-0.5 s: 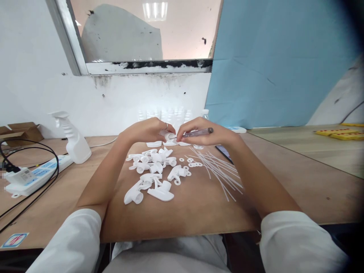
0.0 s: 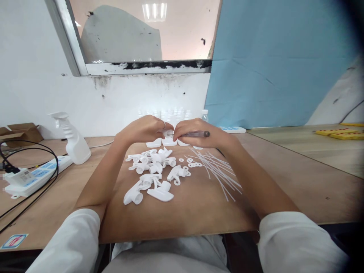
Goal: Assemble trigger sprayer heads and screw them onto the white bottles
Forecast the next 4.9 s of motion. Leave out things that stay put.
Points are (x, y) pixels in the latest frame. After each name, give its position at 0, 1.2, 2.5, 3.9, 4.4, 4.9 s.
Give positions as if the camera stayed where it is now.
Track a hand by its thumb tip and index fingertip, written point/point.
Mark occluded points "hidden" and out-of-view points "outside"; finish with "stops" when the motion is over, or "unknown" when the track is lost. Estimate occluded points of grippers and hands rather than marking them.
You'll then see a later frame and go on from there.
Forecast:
white trigger sprayer head: (168, 133) (161, 122) (159, 127) (136, 148) stops
white plastic bottle: (78, 148) (78, 148) (78, 148) hidden (77, 148) (79, 134)
white trigger sprayer head: (60, 119) (60, 119) (60, 119) (60, 119) (59, 118) (75, 95)
left hand: (164, 134)/(173, 135) (163, 127)/(167, 119) (163, 134)/(168, 123) (117, 112)/(112, 104) (64, 119)/(50, 119) (68, 89)/(66, 90)
right hand: (181, 138)/(176, 144) (179, 131)/(175, 137) (174, 134)/(165, 136) (191, 152)/(190, 152) (191, 153)/(189, 153) unknown

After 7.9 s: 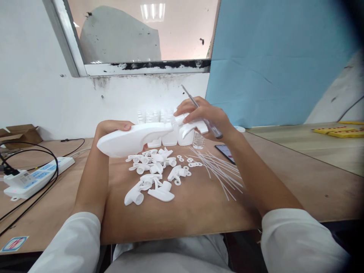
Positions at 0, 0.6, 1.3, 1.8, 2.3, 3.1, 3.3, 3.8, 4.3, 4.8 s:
clear-handled screwdriver: (203, 114) (223, 99) (216, 103) (217, 103) (207, 113) (200, 114) (200, 113) (198, 112) (186, 124) (190, 128)
white plastic bottle: (131, 140) (127, 128) (138, 132) (139, 141) stops
white trigger sprayer head: (192, 123) (209, 110) (204, 114) (199, 108) (194, 116) (179, 120) (177, 119) (175, 121) (173, 123) (171, 124)
thin white dip tube: hidden (175, 113) (174, 115) (171, 106) hidden hidden hidden (232, 107) (210, 106) (208, 108)
left hand: (134, 128)/(143, 143) (130, 121)/(125, 121) (141, 131)/(135, 126) (131, 116)/(125, 110) (166, 115)/(169, 100) (168, 127)/(169, 123) (166, 125)/(167, 122) (169, 127)/(170, 117) (167, 126)/(165, 125) (169, 132)/(164, 125)
right hand: (194, 129)/(190, 123) (204, 116)/(203, 109) (205, 118)/(196, 113) (197, 115)/(194, 106) (191, 126)/(190, 118) (185, 130)/(185, 118) (183, 127)/(186, 115) (181, 126)/(186, 115) (176, 132)/(184, 123) (170, 137)/(186, 126)

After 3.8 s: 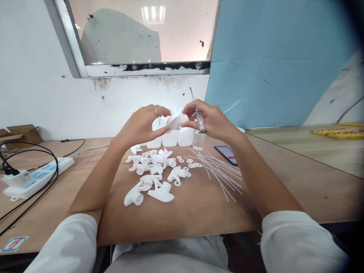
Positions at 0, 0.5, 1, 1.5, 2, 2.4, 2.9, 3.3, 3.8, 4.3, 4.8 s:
clear-handled screwdriver: (198, 113) (186, 125) (190, 129) (205, 116) (211, 110) (199, 126) (190, 130) (188, 131) (190, 127) (195, 122) (196, 124)
white trigger sprayer head: (175, 121) (173, 124) (171, 124) (155, 118) (155, 122) (159, 134) (162, 139) (162, 139) (159, 135) (161, 133) (161, 133)
thin white dip tube: (231, 108) (210, 107) (207, 109) (204, 131) (203, 176) stops
left hand: (169, 127)/(170, 118) (167, 127)/(165, 125) (169, 133)/(164, 125) (155, 124)/(160, 111) (152, 128)/(159, 120) (156, 137)/(165, 134) (159, 139)/(166, 137) (158, 140)/(165, 138) (156, 135)/(161, 130) (156, 133)/(161, 127) (156, 134)/(161, 127)
right hand: (181, 126)/(186, 116) (176, 133)/(184, 124) (170, 137)/(186, 127) (189, 120)/(203, 118) (196, 107)/(201, 115) (186, 133)/(183, 130) (180, 136)/(173, 138) (178, 138)/(172, 140) (180, 133)/(172, 133) (187, 126)/(178, 128) (184, 130)/(174, 128)

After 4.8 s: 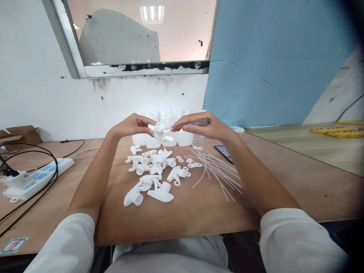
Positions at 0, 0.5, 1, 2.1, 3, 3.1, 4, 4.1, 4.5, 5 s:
clear-handled screwdriver: (195, 124) (191, 127) (194, 125) hidden (256, 149) (256, 149) (253, 152) (252, 151) (249, 152) (242, 152)
white trigger sprayer head: (160, 133) (159, 129) (154, 142) (149, 154) stops
left hand: (155, 134)/(160, 127) (155, 132)/(161, 126) (152, 141)/(155, 137) (127, 146)/(125, 148) (123, 151)/(122, 153) (122, 151)/(121, 152) (123, 150)/(122, 151) (123, 150)/(122, 151) (123, 148)/(123, 148) (143, 156)/(150, 147)

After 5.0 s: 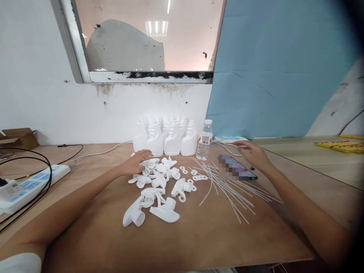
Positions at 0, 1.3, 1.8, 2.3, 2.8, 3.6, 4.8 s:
white trigger sprayer head: (166, 213) (188, 223) (171, 209) (172, 204) (171, 202) (169, 204) (170, 204)
small white ring gasket: hidden (184, 199) (183, 199) (182, 190) (172, 200) (172, 203) hidden
left hand: (145, 165)/(153, 156) (177, 224)/(198, 222) (173, 220)/(177, 205) (174, 212)/(175, 202) (174, 211)/(175, 198) (174, 216)/(171, 203) (174, 216)/(171, 206)
right hand: (238, 148)/(233, 146) (197, 165)/(195, 167) (187, 194)/(181, 195) (184, 190)/(184, 191) (181, 201)/(175, 203) (178, 210)/(174, 204) (179, 208)/(174, 208)

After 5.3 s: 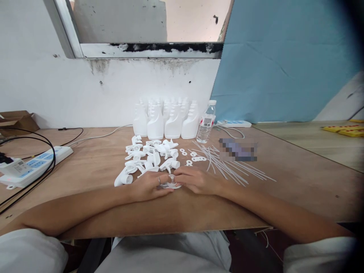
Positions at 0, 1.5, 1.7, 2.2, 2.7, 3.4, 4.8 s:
thin white dip tube: hidden hidden hidden (214, 163) (204, 159) (184, 152) (210, 142)
left hand: (172, 192)/(174, 184) (173, 191)/(174, 179) (175, 194)/(175, 178) (174, 194)/(175, 179) (174, 191)/(174, 179) (173, 188)/(177, 175) (174, 188)/(172, 180)
right hand: (179, 182)/(174, 184) (210, 161)/(221, 160) (214, 165)/(218, 164) (217, 152)/(224, 153) unknown

